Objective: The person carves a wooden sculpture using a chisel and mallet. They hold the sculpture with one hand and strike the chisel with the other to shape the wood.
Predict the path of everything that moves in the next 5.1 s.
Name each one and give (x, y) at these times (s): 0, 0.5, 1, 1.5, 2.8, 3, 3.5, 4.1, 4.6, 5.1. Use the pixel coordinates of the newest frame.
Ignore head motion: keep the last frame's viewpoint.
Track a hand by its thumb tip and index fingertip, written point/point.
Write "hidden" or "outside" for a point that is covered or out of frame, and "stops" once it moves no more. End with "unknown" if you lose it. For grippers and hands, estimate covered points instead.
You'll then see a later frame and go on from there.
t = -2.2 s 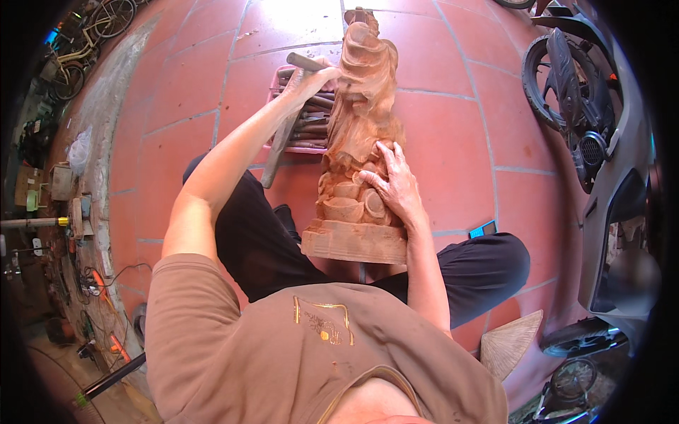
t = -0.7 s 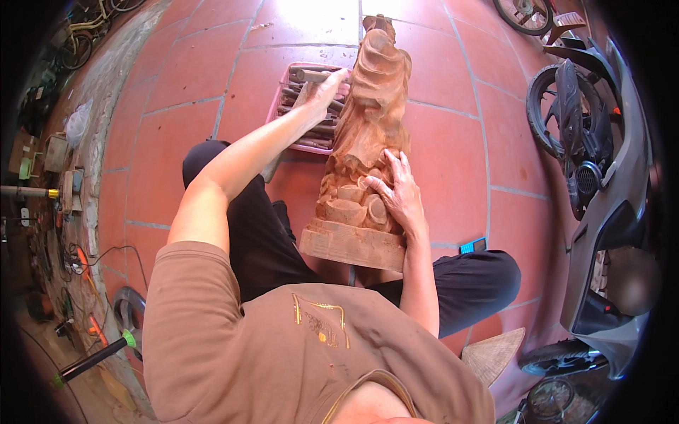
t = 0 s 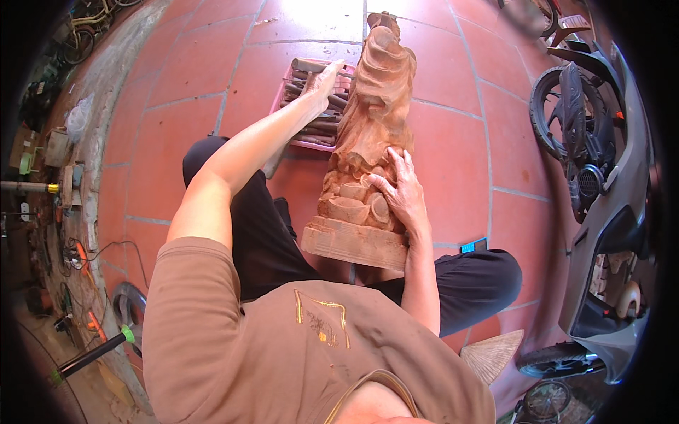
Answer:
chisel with brown wooden handle: (317, 68) (317, 70) (318, 71) (324, 72) (329, 76) (318, 82) (317, 71) (345, 62) (353, 45) (352, 53)
left hand: (343, 62)/(343, 69) (343, 64)/(344, 73) (339, 62)/(344, 73) (340, 63)/(345, 68) (344, 66)/(346, 70) (340, 76)/(345, 80) (339, 61)/(344, 66) (358, 60)/(353, 65) (375, 56)/(367, 67) (364, 57)/(357, 66)

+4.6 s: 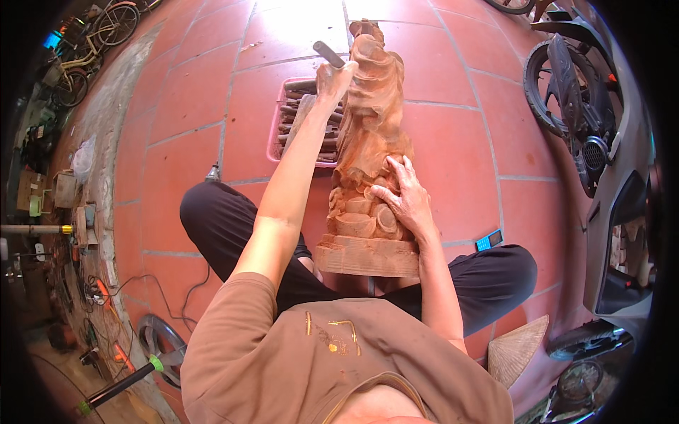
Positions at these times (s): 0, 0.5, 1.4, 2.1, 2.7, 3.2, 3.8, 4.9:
chisel with brown wooden handle: (333, 58) (334, 66) (320, 76) (319, 75) (324, 74) (319, 74) stops
left hand: (356, 66)/(352, 77) (347, 68)/(341, 79) (344, 79)/(341, 80) (346, 77)/(343, 82) (343, 81)/(341, 82) (342, 79)/(343, 80) (338, 72)/(340, 73) (341, 66)/(343, 67)
right hand: (373, 188)/(392, 158) (368, 188)/(386, 157) (368, 188)/(387, 160) (379, 96)/(386, 81) (385, 97)/(386, 82) stops

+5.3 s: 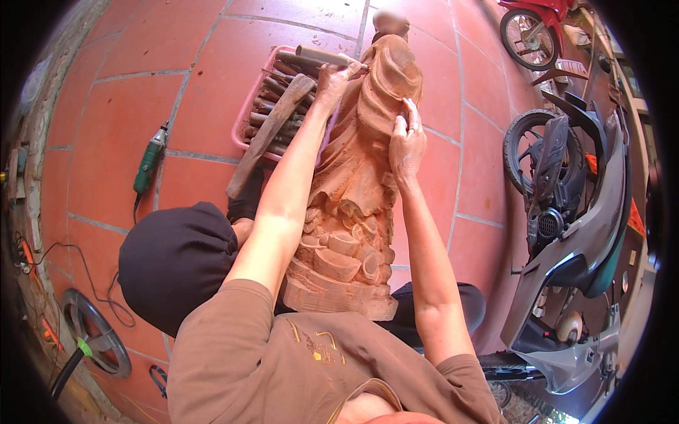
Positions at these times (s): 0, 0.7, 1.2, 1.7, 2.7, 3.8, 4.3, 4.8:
chisel with brown wooden handle: (329, 58) (324, 62) (334, 58) (344, 58) (345, 56) (359, 50) (368, 56) (373, 60)
left hand: (357, 64)/(359, 65) (354, 73)/(355, 74) (360, 72)/(357, 73) (364, 77)/(359, 74) (364, 72)/(358, 70) (371, 76)/(363, 71) (371, 76)/(363, 73) (375, 83)/(368, 77)

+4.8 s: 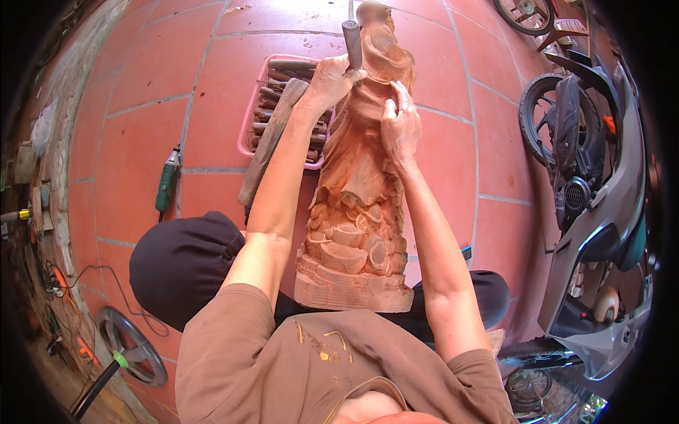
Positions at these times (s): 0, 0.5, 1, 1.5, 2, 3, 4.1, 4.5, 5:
chisel with brown wooden handle: (353, 49) (314, 36) (341, 25) (344, 24) (325, 20) (338, 20) (331, 22) (329, 21) (302, 40)
left hand: (361, 71)/(353, 67) (343, 51)/(339, 52) (356, 45)/(349, 45) (357, 49)/(351, 47) (353, 31)/(350, 31) (361, 25)/(360, 27) (360, 22)/(359, 24) (360, 21)/(361, 24) (355, 22)/(355, 29)

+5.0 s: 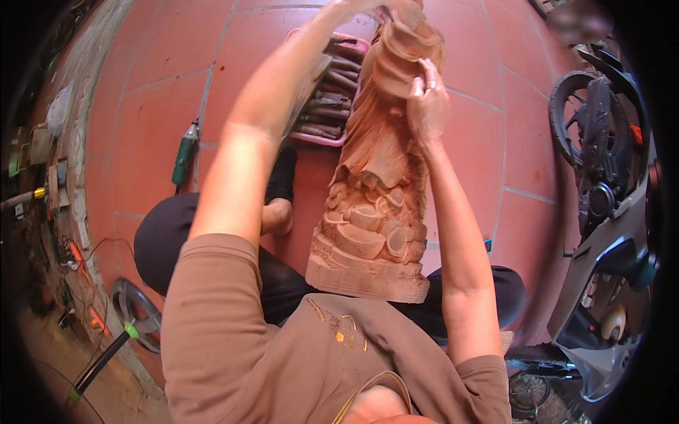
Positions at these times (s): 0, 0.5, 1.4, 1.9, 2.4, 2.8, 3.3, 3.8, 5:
chisel with brown wooden handle: (333, 15) (300, 40) (323, 119) (320, 116) (291, 93) (290, 96) (235, 145) (243, 140) (313, 122)
flat wooden mallet stick: (308, 93) (308, 93) (308, 93) (308, 93) (283, 113) (269, 109) (226, 144) (232, 139) (228, 129)
left hand: (388, 2)/(389, 9) (311, 71)/(298, 70) (308, 129)/(311, 126) (300, 123)/(309, 113) (290, 109)/(280, 96) (298, 118)/(280, 94) (248, 160)/(232, 148) (246, 151)/(238, 147) (316, 124)/(317, 112)
right hand: (417, 76)/(420, 58) (427, 82)/(428, 64) (431, 83)/(431, 65) (429, 81)/(431, 63) (430, 81)/(431, 63) (431, 83)/(433, 65) stops

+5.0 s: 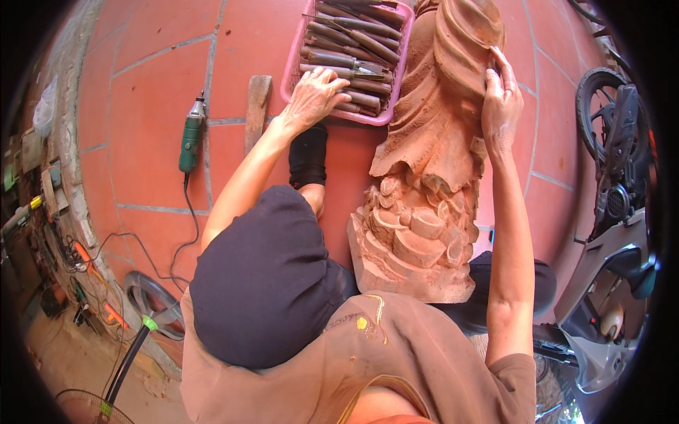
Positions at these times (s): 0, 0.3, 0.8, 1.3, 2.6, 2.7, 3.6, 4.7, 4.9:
flat chisel with dark handle: (346, 72) (346, 72) (346, 72) (350, 72) (342, 121) (342, 119) (478, 63) outside outside
left hand: (343, 96)/(345, 82) (335, 81)/(343, 66) (326, 76)/(336, 66) (335, 76)/(340, 64) (331, 119)/(345, 115) (332, 120)/(345, 115) (339, 94)/(345, 76) outside outside

